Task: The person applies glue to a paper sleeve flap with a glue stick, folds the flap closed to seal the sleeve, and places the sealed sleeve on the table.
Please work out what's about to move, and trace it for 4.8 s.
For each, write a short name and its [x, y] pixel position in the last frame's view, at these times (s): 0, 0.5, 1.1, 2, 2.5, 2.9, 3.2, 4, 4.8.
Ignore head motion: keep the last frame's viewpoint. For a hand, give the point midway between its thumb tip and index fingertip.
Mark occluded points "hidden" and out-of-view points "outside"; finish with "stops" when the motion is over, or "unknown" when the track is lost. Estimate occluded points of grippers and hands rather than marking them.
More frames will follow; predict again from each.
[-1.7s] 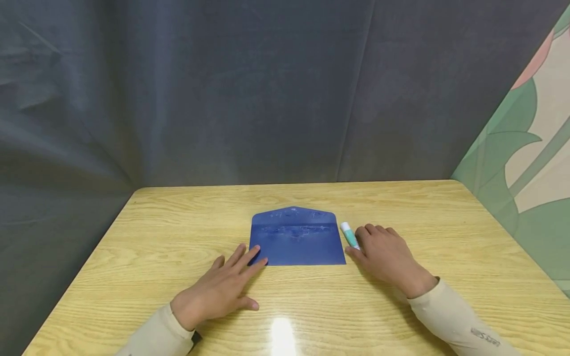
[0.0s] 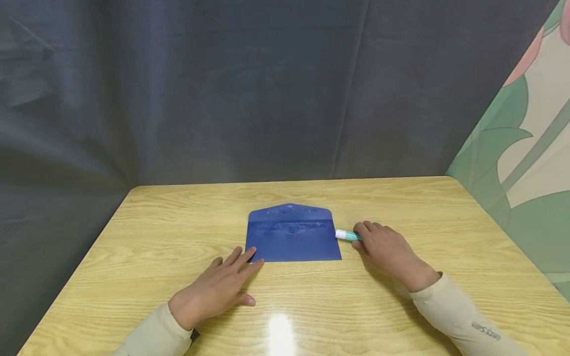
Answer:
green and white glue stick: [354, 236] [344, 242] [328, 259] [305, 281] stops
small white glue stick cap: [341, 234] [331, 240] [313, 258] [291, 281] [289, 280] stops
left hand: [266, 281] [267, 280] [271, 279] [295, 284] [295, 286] [297, 281] [294, 285] stops
right hand: [362, 241] [352, 246] [335, 263] [313, 283] [308, 282] [305, 280] [305, 281] stops

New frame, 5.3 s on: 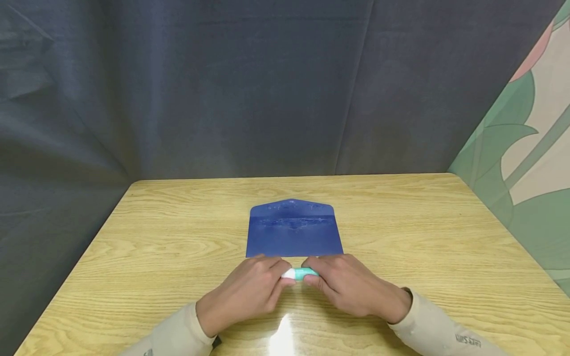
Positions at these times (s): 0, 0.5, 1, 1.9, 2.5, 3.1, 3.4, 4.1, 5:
green and white glue stick: [305, 273] [321, 253] [317, 260] [314, 266] [313, 269] [312, 270] [312, 271] stops
small white glue stick cap: [289, 273] [273, 255] [276, 256] [268, 263] [252, 266] [226, 241] [224, 235] [222, 224] [223, 225]
left hand: [298, 281] [280, 265] [287, 257] [275, 268] [259, 270] [234, 245] [231, 238] [230, 229] [230, 228]
right hand: [311, 280] [323, 260] [320, 265] [317, 271] [317, 273] [317, 275] [316, 277] stops

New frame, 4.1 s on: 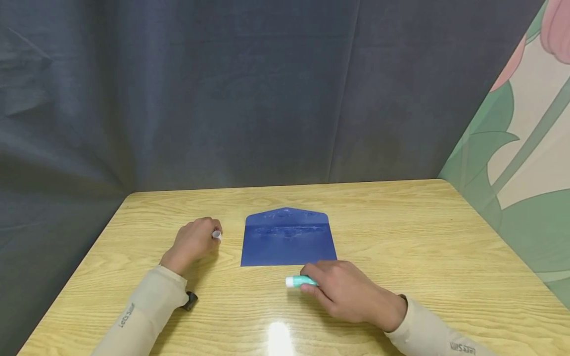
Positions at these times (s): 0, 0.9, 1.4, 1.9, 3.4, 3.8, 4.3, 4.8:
green and white glue stick: [305, 281] [305, 283] [307, 282] [312, 280] [291, 282] [291, 281] [284, 268] [287, 269]
left hand: [226, 238] [225, 238] [226, 237] [266, 278] [291, 286] [289, 287] [282, 275] [285, 277]
right hand: [309, 285] [309, 288] [310, 282] [320, 284] [294, 287] [296, 285] [309, 270] [309, 271]

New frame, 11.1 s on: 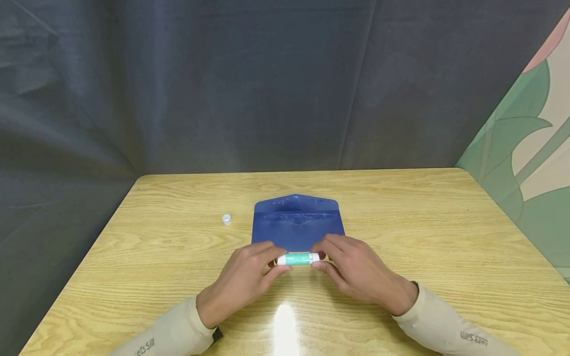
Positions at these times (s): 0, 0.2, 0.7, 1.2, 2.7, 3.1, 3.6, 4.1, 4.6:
green and white glue stick: [298, 259] [298, 259] [298, 261] [298, 259] [297, 262] [297, 263] [298, 264] [297, 263] [302, 271]
left hand: [296, 265] [296, 266] [297, 266] [297, 263] [294, 266] [293, 267] [296, 268] [296, 268] [302, 277]
right hand: [319, 261] [319, 261] [322, 261] [320, 258] [319, 262] [318, 266] [322, 267] [322, 266] [316, 280]

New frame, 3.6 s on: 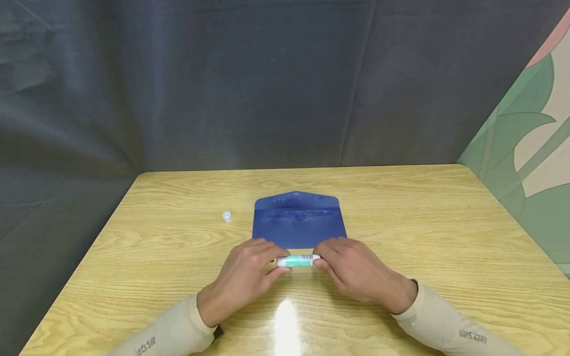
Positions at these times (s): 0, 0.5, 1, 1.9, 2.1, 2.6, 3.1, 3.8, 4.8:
green and white glue stick: [298, 261] [297, 260] [302, 268] [310, 279] [315, 273] [327, 251] [330, 246] [311, 245] [276, 220]
blue paper envelope: [298, 222] [298, 222] [298, 222] [298, 222] [298, 222] [298, 222] [299, 227] [309, 242] [307, 242]
left hand: [296, 265] [297, 264] [303, 273] [310, 283] [294, 269] [281, 264] [281, 270] [287, 287] [287, 287]
right hand: [322, 264] [322, 263] [316, 277] [315, 286] [318, 277] [330, 255] [335, 250] [314, 249] [283, 226]

